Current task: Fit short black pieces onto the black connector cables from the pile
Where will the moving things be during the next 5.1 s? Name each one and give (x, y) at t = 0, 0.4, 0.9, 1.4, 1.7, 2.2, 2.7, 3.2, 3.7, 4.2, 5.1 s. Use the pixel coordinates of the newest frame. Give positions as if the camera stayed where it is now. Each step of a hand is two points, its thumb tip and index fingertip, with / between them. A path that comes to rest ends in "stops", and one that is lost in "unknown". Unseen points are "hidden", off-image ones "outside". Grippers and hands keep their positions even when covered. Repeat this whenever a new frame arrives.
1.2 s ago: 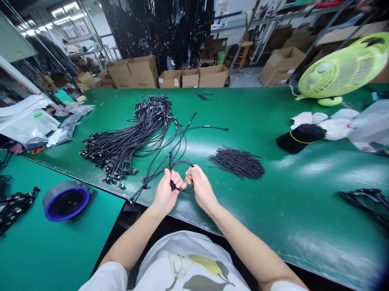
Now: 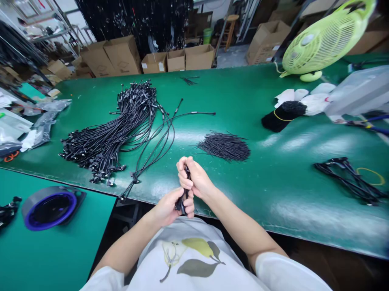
black connector cable: (184, 191) (165, 166) (161, 164) (166, 164) (184, 167) (190, 185) (186, 178) (194, 198) (197, 197) (195, 183) (184, 178)
left hand: (186, 187)/(191, 197) (163, 163)/(171, 167) (154, 161)/(167, 163) (165, 165)/(174, 167) (183, 175)/(186, 179) (198, 192)/(194, 192) (188, 184)/(187, 190) (187, 200)/(188, 203) (192, 198)/(190, 203) (189, 184)/(188, 190) (182, 179)/(187, 182)
right hand: (186, 155)/(180, 167) (172, 186)/(171, 165) (171, 178)/(172, 169) (173, 181)/(177, 183) (175, 179)/(180, 162) (179, 170)/(181, 162) (190, 176)/(186, 165) (201, 201)/(205, 199) (198, 202)/(202, 201) (205, 172)/(203, 171) (229, 142)/(229, 145)

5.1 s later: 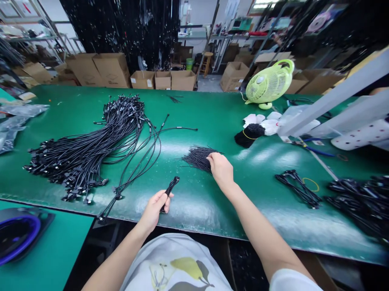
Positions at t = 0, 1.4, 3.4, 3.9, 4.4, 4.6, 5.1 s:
black connector cable: (169, 192) hidden (187, 192) (185, 191) (183, 191) (179, 192) (196, 191)

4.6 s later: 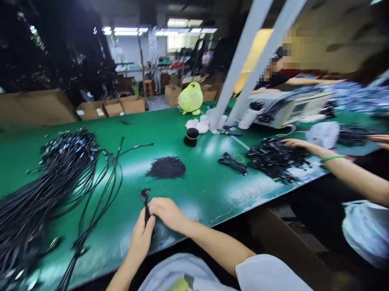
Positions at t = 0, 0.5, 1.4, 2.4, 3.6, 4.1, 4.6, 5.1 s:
black connector cable: (146, 209) (160, 201) (168, 218) (214, 164) hidden hidden hidden hidden
black connector cable: hidden hidden hidden hidden (82, 208) (86, 159) (76, 165) (111, 222)
left hand: (154, 212)/(153, 203) (159, 204)/(163, 209) (164, 210)/(174, 222) (97, 227)/(94, 218) (71, 229)/(78, 224) (35, 247)/(41, 248) outside/(1, 281) (101, 241)/(115, 241)
right hand: (151, 205)/(153, 214) (160, 203)/(158, 193) (166, 202)/(164, 198) (209, 167)/(203, 156) (89, 200)/(88, 201) (106, 129)/(111, 130) (113, 132)/(122, 128) (115, 208)/(126, 197)

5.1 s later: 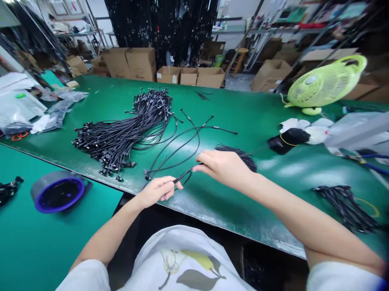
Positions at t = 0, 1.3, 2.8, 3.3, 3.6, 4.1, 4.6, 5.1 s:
black connector cable: (184, 175) (195, 182) (207, 204) (204, 191) (197, 204) (195, 214) (203, 212) (202, 209)
left hand: (176, 184)/(182, 191) (191, 183)/(191, 190) (205, 199)/(210, 212) (204, 196)/(201, 203) (203, 201)/(198, 207) (203, 215)/(197, 222) (204, 212)/(198, 218) (200, 211)/(197, 216)
right hand: (193, 167)/(200, 164) (203, 174)/(201, 183) (218, 165)/(212, 186) (228, 168)/(214, 172) (200, 204)/(195, 192) (204, 212)/(201, 210) (206, 213)/(208, 214) (201, 215)/(205, 213)

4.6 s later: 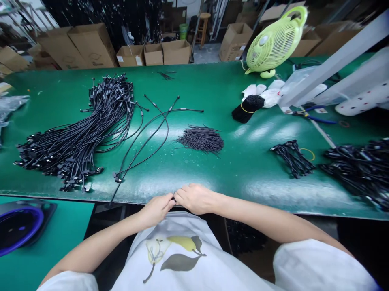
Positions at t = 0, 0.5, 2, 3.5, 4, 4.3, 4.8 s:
black connector cable: (175, 200) (175, 197) (174, 176) (154, 175) (165, 171) (168, 183) (176, 175)
short black twist tie: hidden hidden hidden hidden (165, 175) (168, 183) hidden
left hand: (175, 200)/(171, 208) (173, 199)/(171, 205) (168, 183)/(172, 171) (154, 164)/(166, 174) (165, 177)/(169, 169) (166, 183)/(170, 184) (185, 174)/(183, 169)
right hand: (177, 200)/(181, 200) (175, 203)/(180, 199) (170, 190)/(163, 185) (163, 174)/(165, 176) (169, 174)/(170, 179) (169, 180)/(175, 188) (179, 184)/(175, 178)

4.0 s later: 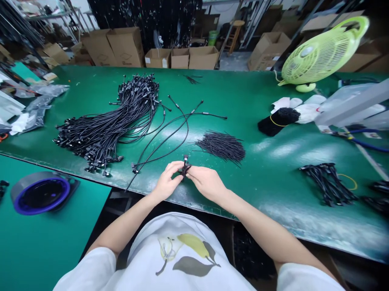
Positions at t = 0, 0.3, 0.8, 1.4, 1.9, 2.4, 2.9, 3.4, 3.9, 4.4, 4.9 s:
black connector cable: (185, 169) (186, 181) (193, 176) (338, 182) hidden hidden hidden hidden hidden hidden hidden
black connector cable: (185, 138) (185, 138) (185, 138) (185, 138) (184, 138) (174, 133) (149, 133) (144, 66) (156, 153) (154, 140) (172, 166)
short black twist tie: (184, 173) (187, 181) hidden hidden hidden hidden hidden hidden hidden hidden hidden
left hand: (184, 175)/(189, 168) (184, 180)/(188, 182) (204, 176)/(202, 171) (150, 167)/(148, 158) (145, 163)/(145, 159) (134, 155)/(137, 156) (103, 162)/(99, 166) (103, 159)/(106, 165) (146, 170)/(152, 162) (108, 153)/(113, 146) (162, 167)/(165, 173)
right hand: (189, 172)/(187, 178) (189, 178)/(192, 187) (195, 185)/(192, 178) (351, 180)/(338, 186) (193, 156)/(189, 157) (153, 166)/(149, 162) (167, 136)/(164, 134) (167, 44)/(178, 57) (162, 170)/(166, 170) (197, 158)/(192, 159) (176, 158)/(177, 154)

